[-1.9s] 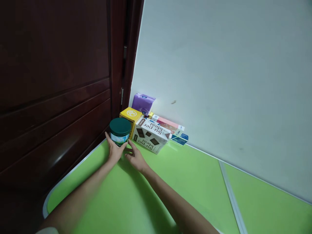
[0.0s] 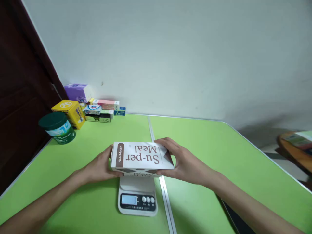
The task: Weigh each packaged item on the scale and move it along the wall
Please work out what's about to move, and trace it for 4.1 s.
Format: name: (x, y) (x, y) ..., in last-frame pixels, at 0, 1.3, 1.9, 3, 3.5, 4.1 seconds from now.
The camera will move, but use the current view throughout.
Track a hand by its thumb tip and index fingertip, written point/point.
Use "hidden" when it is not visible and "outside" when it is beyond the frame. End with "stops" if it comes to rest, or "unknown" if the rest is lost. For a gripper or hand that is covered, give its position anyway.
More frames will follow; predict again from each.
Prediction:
white Super Meal box: (141, 159) (220, 127) (221, 114) (216, 114) stops
left hand: (121, 175)/(122, 147) (208, 135)/(201, 121) (209, 122)/(202, 113) (206, 123)/(205, 121) (185, 165)/(194, 163) (83, 156)/(88, 148)
right hand: (156, 173)/(151, 146) (231, 137)/(229, 132) (223, 121)/(227, 119) (220, 128)/(224, 121) (203, 183)/(177, 166) (99, 161)/(99, 165)

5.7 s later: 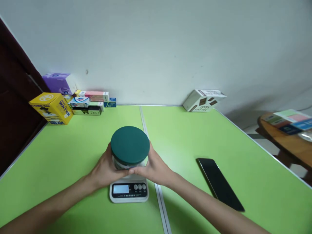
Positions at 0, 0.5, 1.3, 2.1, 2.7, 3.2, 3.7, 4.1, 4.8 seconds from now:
green lidded tub: (130, 150) (124, 146) (192, 104) (236, 106) (231, 104) (219, 109) stops
left hand: (132, 168)/(121, 140) (123, 171)/(125, 156) (193, 117)/(180, 100) (202, 118)/(199, 113) (201, 120)/(198, 115) (175, 140)/(178, 140) (125, 159)/(122, 158) (76, 131)/(72, 119) (55, 124)/(42, 115)
right hand: (129, 173)/(137, 129) (138, 178)/(139, 133) (194, 117)/(196, 108) (223, 111)/(237, 109) (218, 115)/(230, 110) (181, 139)/(170, 124) (119, 155)/(105, 145) (80, 132)/(81, 122) (52, 119)/(56, 106)

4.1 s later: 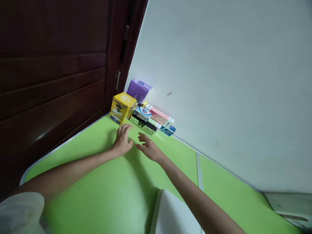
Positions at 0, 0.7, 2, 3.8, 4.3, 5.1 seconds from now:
yellow WATER carton: (123, 109) (123, 109) (223, 229) outside outside outside
left hand: (130, 139)/(134, 126) (117, 120)/(113, 106) outside/(192, 210) outside outside/(304, 218) outside/(285, 231)
right hand: (135, 144)/(137, 132) (122, 116)/(127, 104) outside outside unknown

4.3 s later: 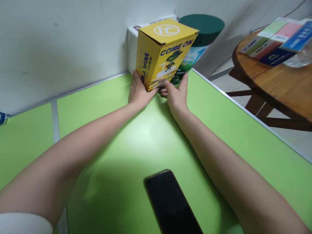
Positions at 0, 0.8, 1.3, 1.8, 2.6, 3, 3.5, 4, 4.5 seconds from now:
yellow WATER carton: (165, 55) (154, 70) stops
white and blue soap box: outside outside outside outside outside outside outside (82, 206) (174, 107)
left hand: (155, 88)/(138, 73) (93, 158)/(95, 122) outside outside outside outside outside (66, 226)/(64, 196) (164, 123)/(160, 103)

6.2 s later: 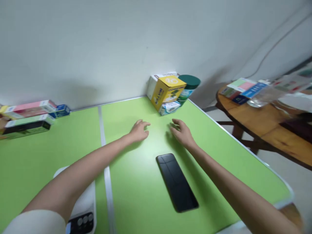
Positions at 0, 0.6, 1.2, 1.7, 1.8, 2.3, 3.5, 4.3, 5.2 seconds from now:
white and yellow soap box: outside outside outside outside outside (37, 160) (88, 189) (170, 123) (175, 98)
left hand: (147, 131)/(152, 123) (60, 168)/(73, 155) (11, 142)/outside (4, 127)/outside outside (34, 176)/(14, 159) (64, 208)/(69, 180) (163, 129)/(162, 121) (168, 109)/(166, 110)
right hand: (170, 127)/(170, 119) (58, 176)/(55, 179) (7, 145)/(3, 141) (8, 140)/(8, 134) (11, 140)/(9, 133) (15, 161)/(26, 161) (92, 205)/(84, 176) (177, 125)/(173, 117) (181, 101)/(179, 100)

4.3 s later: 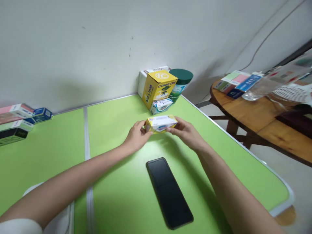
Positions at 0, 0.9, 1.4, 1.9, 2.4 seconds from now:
white and yellow soap box: (161, 124) (166, 96) (169, 95) (168, 98) (168, 98)
left hand: (151, 132)/(150, 122) (158, 109)/(155, 109) (160, 106)/(157, 108) (135, 141)/(141, 133) (47, 233)/(64, 218)
right hand: (165, 127)/(161, 118) (170, 100)/(168, 98) (169, 101)/(168, 99) (156, 121)/(155, 118) (36, 226)/(33, 199)

